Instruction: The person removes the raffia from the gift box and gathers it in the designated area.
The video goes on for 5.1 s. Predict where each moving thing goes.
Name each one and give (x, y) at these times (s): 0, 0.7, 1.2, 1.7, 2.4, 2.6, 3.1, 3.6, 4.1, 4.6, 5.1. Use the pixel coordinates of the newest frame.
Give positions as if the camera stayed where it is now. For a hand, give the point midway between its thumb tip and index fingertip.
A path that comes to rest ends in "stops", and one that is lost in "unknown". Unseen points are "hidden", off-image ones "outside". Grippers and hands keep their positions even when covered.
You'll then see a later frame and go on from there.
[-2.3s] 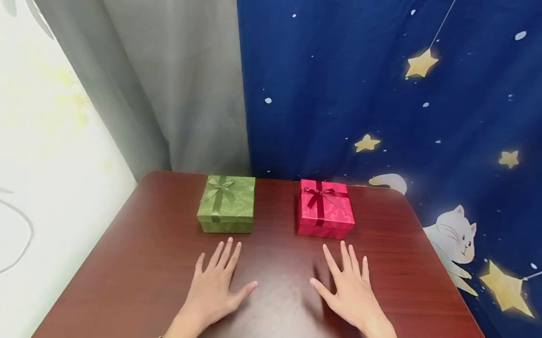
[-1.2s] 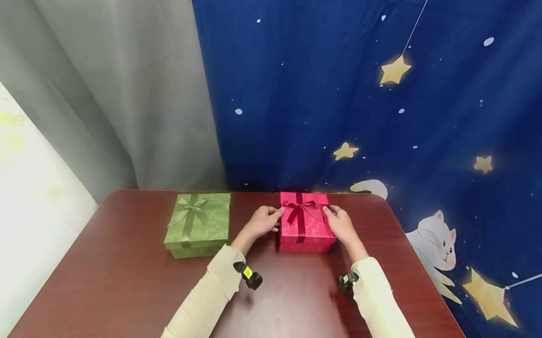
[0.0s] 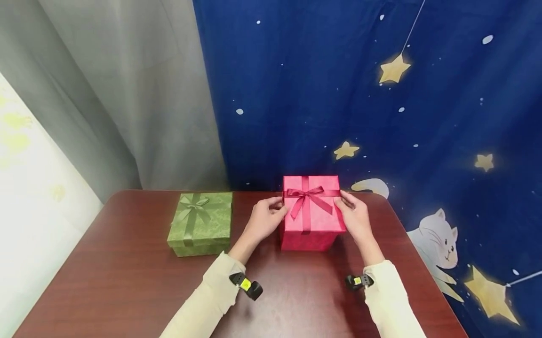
red gift box lid with bow: (313, 203) (321, 291) (314, 296) stops
bunch of red raffia: hidden (303, 218) (303, 218) (303, 218) (303, 218) (303, 218) (296, 215) (299, 220) (298, 220) (299, 222) (329, 199)
left hand: (282, 203) (281, 289) (277, 293) (277, 295) (285, 224) (285, 215) stops
right hand: (333, 196) (345, 302) (337, 304) (335, 303) (312, 236) (300, 220) (285, 217) (291, 226) (288, 226) (294, 228) (320, 190)

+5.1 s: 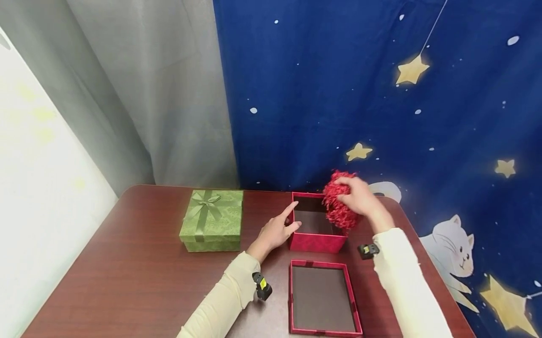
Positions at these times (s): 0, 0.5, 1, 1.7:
bunch of red raffia: (340, 201) (371, 226) (367, 237) (366, 238)
right hand: (332, 191) (361, 211) (352, 223) (348, 214)

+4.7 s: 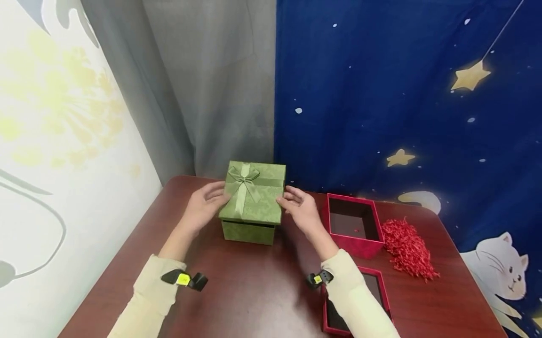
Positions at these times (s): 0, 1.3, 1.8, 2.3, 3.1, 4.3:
green gift box lid with bow: (253, 192) (243, 289) stops
bunch of red raffia: hidden (257, 209) (257, 209) (257, 209) (262, 213) (208, 183)
left hand: (221, 190) (208, 294) (205, 295) (211, 268) (257, 216) (203, 180)
right hand: (277, 195) (269, 293) (268, 290) (275, 271) (266, 206) (266, 206)

